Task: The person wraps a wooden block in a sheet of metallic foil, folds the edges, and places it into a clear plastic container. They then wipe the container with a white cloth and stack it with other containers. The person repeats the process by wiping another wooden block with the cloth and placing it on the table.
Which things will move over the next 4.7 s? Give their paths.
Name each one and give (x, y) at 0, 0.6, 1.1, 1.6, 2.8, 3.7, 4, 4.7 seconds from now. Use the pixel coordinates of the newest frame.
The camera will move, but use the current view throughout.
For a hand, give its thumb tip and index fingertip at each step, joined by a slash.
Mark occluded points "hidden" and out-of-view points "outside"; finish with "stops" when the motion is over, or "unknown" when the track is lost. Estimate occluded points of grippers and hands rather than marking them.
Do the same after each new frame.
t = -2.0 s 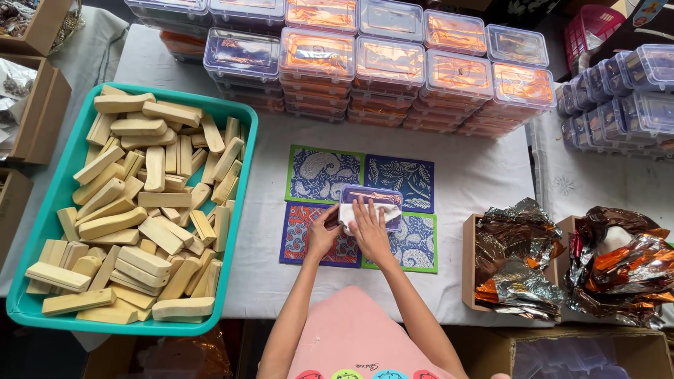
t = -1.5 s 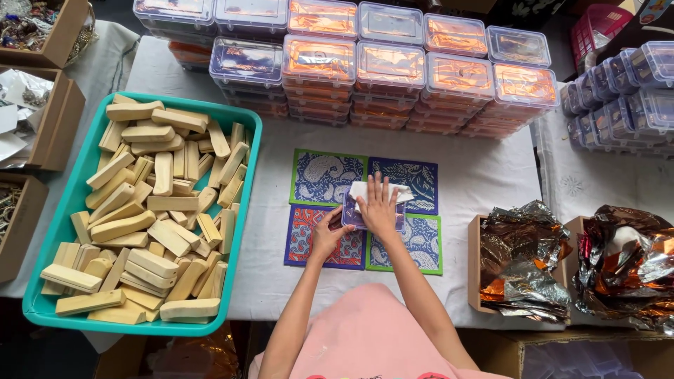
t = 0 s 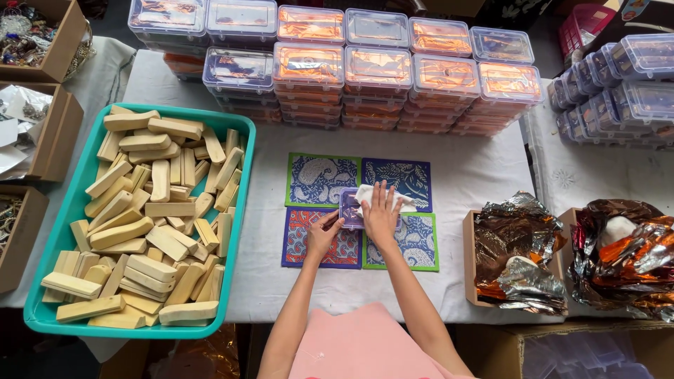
clear plastic container: (369, 210) (368, 210) (374, 220) (371, 209) (369, 211) (382, 232) (374, 227) (231, 107)
white cloth: (383, 199) (386, 208) (397, 223) (387, 212) (378, 228) (420, 243) stops
left hand: (343, 219)/(338, 210) (341, 219)/(335, 205) (342, 237)/(336, 218) (343, 222)/(339, 208) (338, 224)/(334, 211) (352, 242)/(342, 228) (352, 248)/(337, 235) (201, 126)/(198, 130)
right hand: (361, 202)/(375, 182) (385, 212)/(401, 195) (391, 215)/(395, 205) (375, 208)/(393, 191) (382, 249)/(375, 229) (403, 239)/(407, 221) (401, 225)/(397, 216) (356, 228)/(364, 208)

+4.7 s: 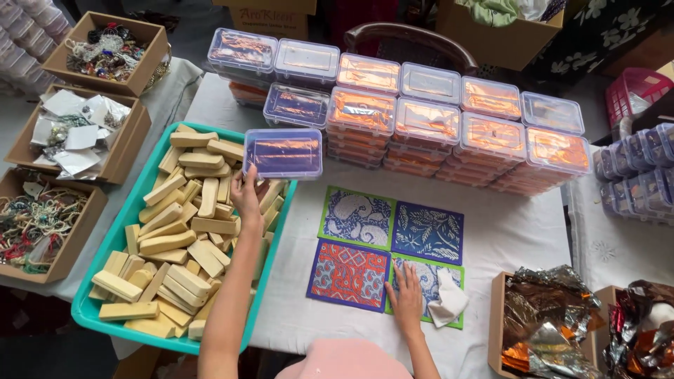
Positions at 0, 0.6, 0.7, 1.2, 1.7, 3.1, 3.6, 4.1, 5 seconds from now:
clear plastic container: (283, 154) (291, 103) (291, 99) (296, 95) (294, 102) stops
white cloth: (448, 299) (448, 299) (448, 299) (448, 299) (448, 299) (416, 306) (396, 293) (403, 310) (408, 299)
left hand: (254, 169)/(249, 170) (282, 115)/(257, 108) (280, 111)/(256, 104) (284, 104)/(262, 96) (285, 144)/(271, 138) (420, 311)/(418, 305) (400, 287)/(388, 278) (410, 302)/(403, 296) (397, 305)/(387, 292)
right hand: (386, 284)/(396, 264) (385, 281)/(396, 263) (384, 280)/(395, 263) (383, 279)/(394, 262) (384, 282)/(395, 264) (440, 307)/(436, 292) (423, 319)/(425, 296) (432, 321)/(429, 300) (443, 298)/(441, 288)

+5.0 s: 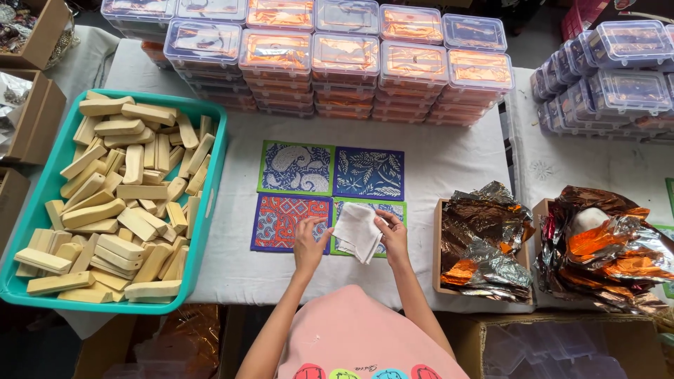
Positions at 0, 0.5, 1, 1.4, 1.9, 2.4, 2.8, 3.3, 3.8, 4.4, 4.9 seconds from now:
white cloth: (357, 232) (345, 216) (341, 219) (334, 225) (318, 228) (322, 239) (342, 233) (397, 242) (395, 233) (393, 237) (365, 217)
wooden block: (119, 127) (119, 127) (119, 127) (119, 127) (128, 122) (144, 129) (223, 159) (335, 198) (336, 196) (340, 203) (372, 228)
wooden block: (148, 114) (148, 114) (148, 114) (148, 114) (151, 106) (147, 113) (225, 141) (338, 186) stops
left hand: (332, 230)/(322, 220) (341, 221)/(335, 204) (259, 213)/(256, 199) (150, 172)/(141, 157) (128, 120)/(137, 92) (136, 135)/(127, 113) (221, 167)/(209, 146) (330, 207)/(326, 183) (322, 209)/(313, 198) (330, 215)/(322, 208) (362, 243)/(365, 251)
right hand: (376, 218)/(376, 211) (377, 212)/(363, 207) (364, 212)/(345, 202) (353, 219)/(337, 210) (337, 217)/(316, 206) (344, 231)/(326, 221) (365, 227)/(343, 213) (416, 236)/(395, 219) (418, 234)/(402, 221) (416, 236)/(399, 223) (390, 209)/(373, 205)

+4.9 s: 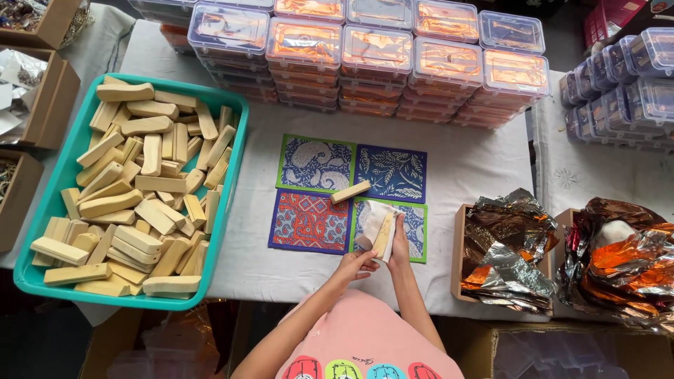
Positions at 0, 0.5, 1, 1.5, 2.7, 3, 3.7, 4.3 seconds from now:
white cloth: (376, 223) (364, 228) (376, 230) (358, 226) (357, 236) (371, 224) (351, 233) (377, 222)
wooden block: (383, 236) (374, 224) (369, 233) (366, 220) (348, 211) (360, 231) (349, 203) (386, 240)
left hand: (375, 252)/(377, 260) (377, 249)/(335, 214) (362, 226)/(364, 217) (372, 248)/(346, 210) (358, 241)/(333, 196) (350, 228)/(346, 202) (359, 234)/(323, 199) (380, 254)/(376, 229)
right hand: (403, 217)/(384, 212) (386, 218)/(367, 211) (383, 222)/(375, 223) (378, 217)/(361, 212) (353, 225)/(354, 211) (375, 220)/(369, 219) (360, 221)/(355, 212) (400, 220)/(390, 216)

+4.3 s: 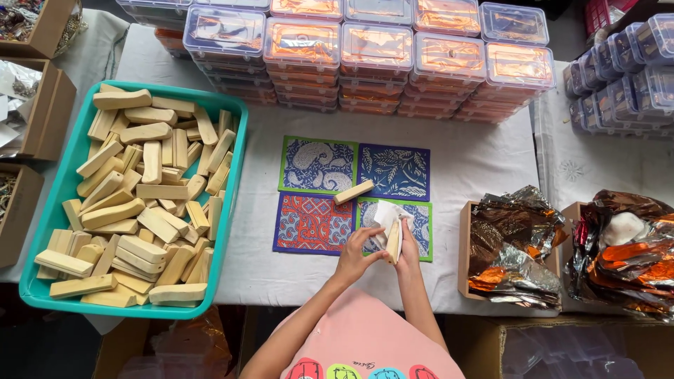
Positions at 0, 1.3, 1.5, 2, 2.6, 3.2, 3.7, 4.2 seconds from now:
white cloth: (383, 221) (370, 229) (361, 233) (382, 224) (366, 234) (371, 228) (383, 214) (401, 219)
wooden block: (394, 240) (376, 233) (358, 213) (388, 243) (349, 225) (382, 236) (372, 200) (372, 204)
left hand: (388, 255)/(383, 230) (382, 254)/(360, 219) (373, 239)/(339, 205) (378, 260)/(380, 241) (359, 236)/(334, 199) (379, 252)/(358, 216) (352, 213)/(336, 192) (338, 197)/(337, 180)
right hand: (406, 219)/(397, 215) (390, 221)/(377, 217) (372, 220)/(361, 217) (404, 218)/(395, 215) (367, 225)/(360, 222) (391, 222)/(382, 216) (378, 230)/(377, 206) (421, 219)/(411, 209)

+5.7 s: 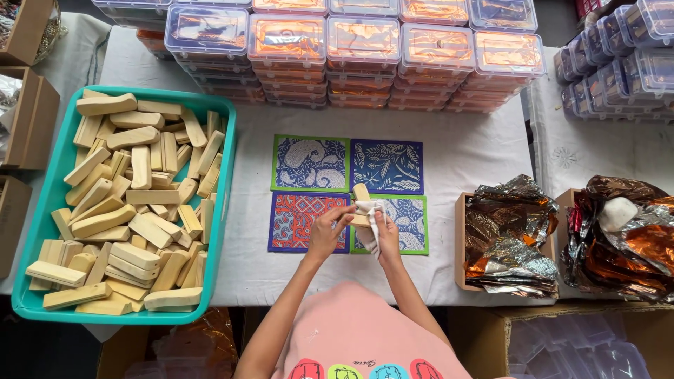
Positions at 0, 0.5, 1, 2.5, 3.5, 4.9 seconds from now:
white cloth: (371, 224) (371, 209) (364, 242) (378, 217) (360, 223) (369, 213)
wooden block: (362, 197) (362, 197) (362, 197) (362, 197) (362, 197) (354, 217)
wooden block: (359, 220) (372, 230) (354, 225) (376, 238) (345, 209) (334, 208)
left hand: (354, 218)/(352, 206) (375, 254)/(357, 220) (339, 215)/(342, 204) (370, 255)/(368, 238) (358, 240)/(328, 203) (347, 235)/(338, 206)
right hand: (374, 212)/(366, 210) (387, 212)/(370, 210) (365, 222)/(358, 221) (395, 215)/(384, 212) (361, 222)/(360, 213) (370, 220)/(367, 217)

